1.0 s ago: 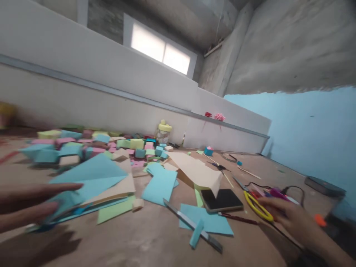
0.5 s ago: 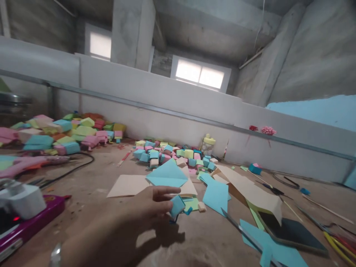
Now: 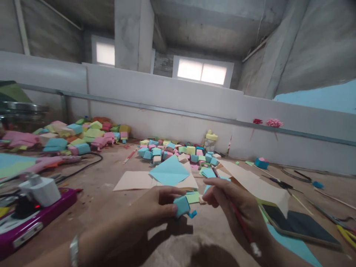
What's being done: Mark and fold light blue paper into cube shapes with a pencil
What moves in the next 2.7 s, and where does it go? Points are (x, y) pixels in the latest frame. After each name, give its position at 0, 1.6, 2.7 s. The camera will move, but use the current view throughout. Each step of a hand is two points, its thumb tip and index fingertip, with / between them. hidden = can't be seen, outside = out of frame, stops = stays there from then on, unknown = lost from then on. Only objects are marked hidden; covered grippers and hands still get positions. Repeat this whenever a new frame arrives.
light blue paper cube: (181, 206) (200, 209) (198, 206)
red pencil: (236, 211) hidden (219, 216)
left hand: (182, 212)/(188, 199) (199, 209)/(189, 216) (194, 211)/(190, 194)

